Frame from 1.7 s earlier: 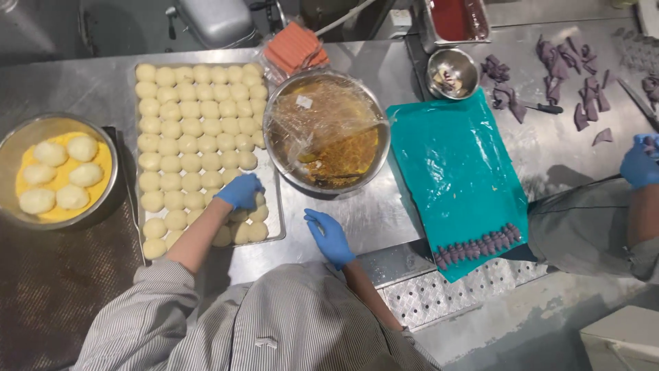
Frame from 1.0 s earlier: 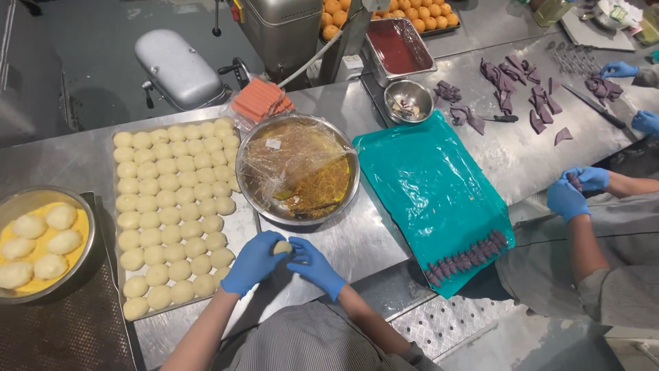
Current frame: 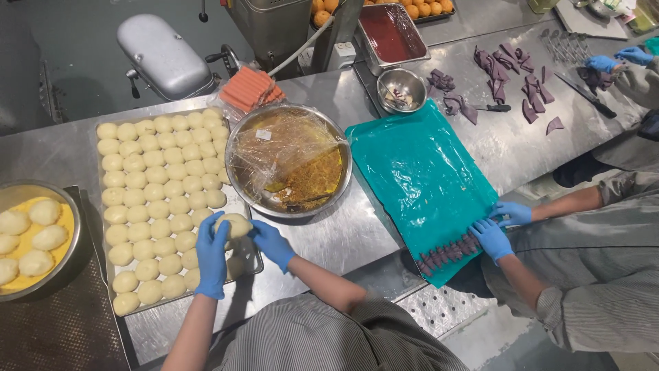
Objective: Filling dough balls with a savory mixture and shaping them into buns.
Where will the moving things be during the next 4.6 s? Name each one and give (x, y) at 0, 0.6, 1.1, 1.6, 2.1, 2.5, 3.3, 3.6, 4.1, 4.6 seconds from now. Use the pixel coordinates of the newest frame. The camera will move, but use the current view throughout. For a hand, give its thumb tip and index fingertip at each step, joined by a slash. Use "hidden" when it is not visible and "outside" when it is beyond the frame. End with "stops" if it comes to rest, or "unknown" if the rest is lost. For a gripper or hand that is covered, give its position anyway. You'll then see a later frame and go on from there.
dough ball (filled bun): (254, 232) (292, 243) (288, 241) (291, 242) (288, 238) (287, 235) (284, 235) (282, 240) (287, 233) (288, 237)
left hand: (227, 226)/(222, 214) (288, 246)/(281, 235) (291, 270)/(288, 242) (289, 263)/(290, 236) (284, 262)/(281, 236) (283, 265)/(284, 239) (277, 279)/(278, 253) (275, 276)/(279, 252) (287, 260)/(284, 234) (291, 255)/(280, 229)
right hand: (250, 238)/(245, 224) (295, 244)/(299, 233) (295, 263)/(298, 238) (297, 258)/(287, 237) (287, 262)/(283, 235) (297, 262)/(287, 237) (295, 280)/(283, 252) (302, 277)/(284, 251) (291, 257)/(293, 233) (286, 245)/(282, 228)

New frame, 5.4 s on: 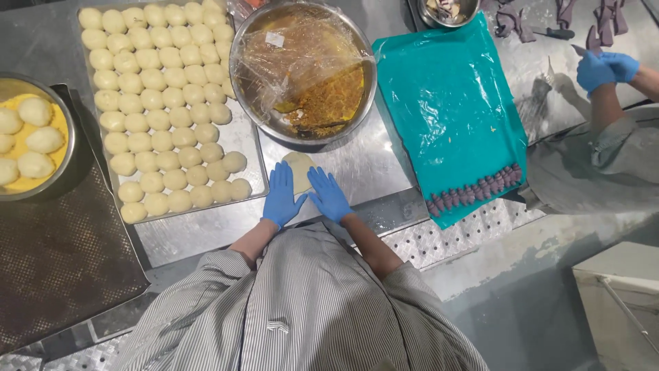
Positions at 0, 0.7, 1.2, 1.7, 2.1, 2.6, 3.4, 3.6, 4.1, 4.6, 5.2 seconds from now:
dough ball (filled bun): (299, 171) (296, 169) (300, 168) (302, 175) (304, 143) (316, 155) (259, 149) (261, 145) (263, 144) (256, 145) (252, 149)
metal spoon: (314, 127) (314, 127) (314, 127) (314, 127) (314, 127) (314, 127) (327, 122) (316, 117) (322, 84) (310, 84) (305, 108)
left hand: (305, 194)/(286, 165) (305, 204)/(300, 180) (289, 149)/(288, 147) (299, 174)/(299, 169) (271, 128)/(309, 126) (297, 167)/(308, 146) (246, 165)/(255, 142) (245, 157)/(256, 135) (244, 156)/(263, 136) (235, 157)/(254, 134) (235, 161)/(249, 140)
right hand: (308, 193)/(308, 170) (318, 209)/(305, 186) (310, 188)/(306, 166) (308, 175)/(307, 171) (306, 179)/(304, 160) (335, 133)/(337, 140) (346, 130)/(356, 125) (334, 126)/(336, 124) (338, 107)/(341, 108) (329, 91)/(329, 91) (320, 128)/(321, 125)

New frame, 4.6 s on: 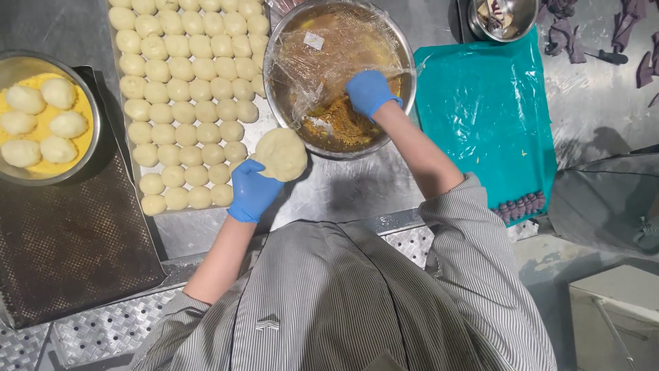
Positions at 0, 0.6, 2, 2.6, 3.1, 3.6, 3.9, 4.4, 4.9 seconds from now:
dough ball (filled bun): (280, 155) (275, 157) (277, 153) (282, 148) (285, 135) (276, 136) (269, 139) (277, 137) (277, 140)
metal spoon: (344, 96) (336, 120) (347, 129) (351, 140) (353, 125) (329, 128) (340, 131) (350, 130) (345, 136)
left hand: (258, 166)/(279, 141) (258, 170)/(272, 146) (254, 165)/(272, 140) (272, 163)/(280, 140) (270, 146)/(285, 125) (259, 149)/(274, 126) (246, 150)/(267, 125) (256, 147)/(276, 124) (254, 148)/(276, 123)
right hand: (358, 94)/(359, 94) (344, 132)/(345, 129) (362, 136)/(361, 134) (360, 141)/(358, 138) (366, 129)/(365, 125) (341, 126)/(340, 124) (354, 133)/(351, 131) (361, 135)/(360, 130) (357, 138)/(354, 136)

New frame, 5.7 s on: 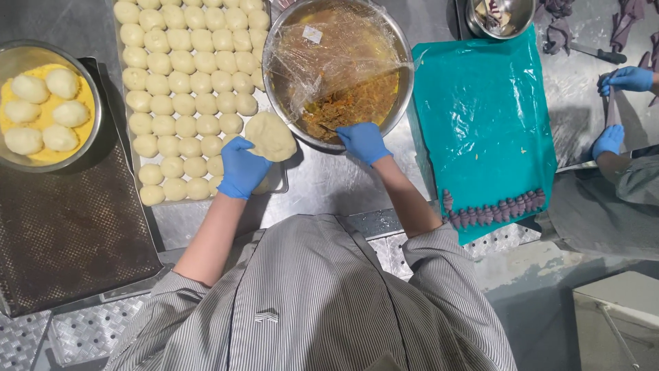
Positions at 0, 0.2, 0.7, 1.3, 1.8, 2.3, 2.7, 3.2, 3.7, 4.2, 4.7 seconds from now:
dough ball (filled bun): (270, 136) (274, 137) (319, 110) (336, 123) (346, 146) (345, 173) (341, 176) (348, 159) (351, 160) (353, 160) (357, 165)
metal spoon: (329, 128) (332, 132) (337, 112) hidden hidden hidden (374, 186) stops
left hand: (248, 147)/(267, 124) (252, 144)/(272, 123) (301, 108)/(322, 93) (331, 124)/(335, 103) (341, 147)/(344, 110) (350, 173)/(361, 126) (336, 175)/(350, 139) (337, 158)/(346, 134) (338, 151)/(336, 139) (343, 158)/(343, 143) (353, 164)/(357, 155)
right hand: (339, 136)/(339, 133) (343, 135)/(344, 132) (357, 135)/(354, 121) (365, 133)/(373, 123) (370, 151)/(372, 135) (363, 172)/(363, 155) (357, 182)/(357, 164) (364, 169)/(369, 150) (365, 169)/(369, 150) (363, 170)/(363, 161) (362, 174)/(361, 165)

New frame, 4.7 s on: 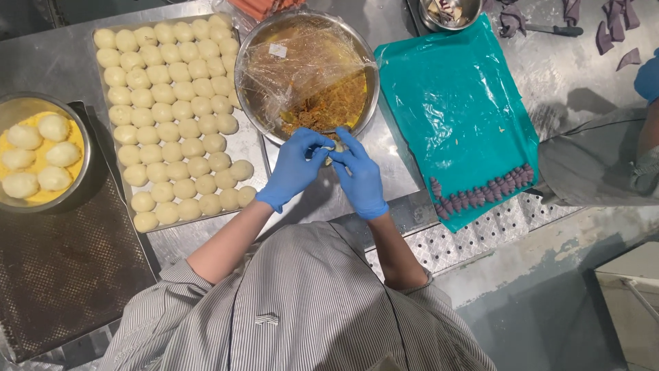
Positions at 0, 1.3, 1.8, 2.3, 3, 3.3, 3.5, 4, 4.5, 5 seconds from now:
dough ball (filled bun): (329, 153) (316, 169) (309, 173) (314, 157) (311, 131) (315, 130) (304, 126) (304, 139) (315, 147) (299, 159)
left hand: (325, 152)/(328, 143) (318, 139)/(338, 147) (322, 141)/(331, 156) (306, 125)/(328, 136) (289, 120)/(306, 127) (289, 120)/(317, 118) (292, 125)/(314, 115) (292, 132)/(312, 117) (290, 136)/(324, 126) (257, 121)/(280, 80)
right hand: (335, 161)/(333, 152) (326, 174)/(326, 158) (316, 180)/(309, 161) (318, 168)/(309, 147) (304, 179)/(312, 141) (301, 190)/(307, 150) (299, 196)/(304, 157) (312, 193)/(307, 170) (316, 178)/(314, 160) (281, 171)/(285, 134)

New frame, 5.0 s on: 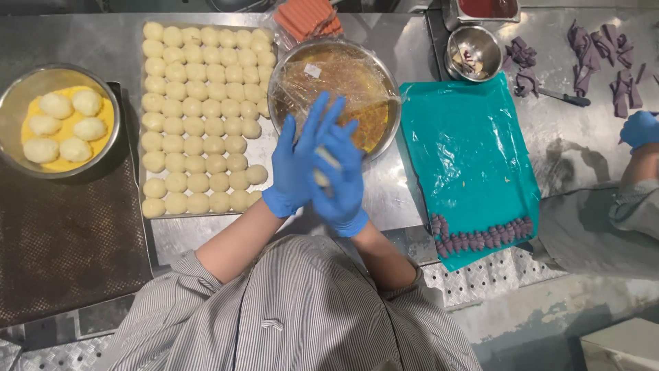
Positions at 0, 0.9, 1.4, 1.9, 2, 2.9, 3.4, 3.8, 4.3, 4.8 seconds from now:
dough ball (filled bun): (324, 166) (217, 175) (43, 140) (62, 115) (54, 115) (32, 116) (58, 135) stops
dough ball: (255, 174) (255, 174) (255, 174) (255, 174) (255, 174) (255, 174) (247, 186) (300, 188) (306, 188) (312, 188)
left hand: (297, 123)/(322, 91) (160, 170)/(198, 142) (37, 123)/(24, 125) (55, 106)/(49, 100) (51, 109)/(49, 101) (81, 109)/(59, 90) (251, 171)/(248, 168) (299, 193)/(294, 182) (305, 205)/(312, 191) (305, 210)/(313, 186)
right hand: (312, 172)/(320, 139) (185, 159)/(168, 147) (173, 117)/(165, 102) (185, 134)/(184, 124) (186, 135)/(185, 125) (239, 160)/(235, 147) (295, 190)/(290, 179) (307, 204)/(312, 184) (314, 207)/(321, 190) (319, 205)/(315, 186)

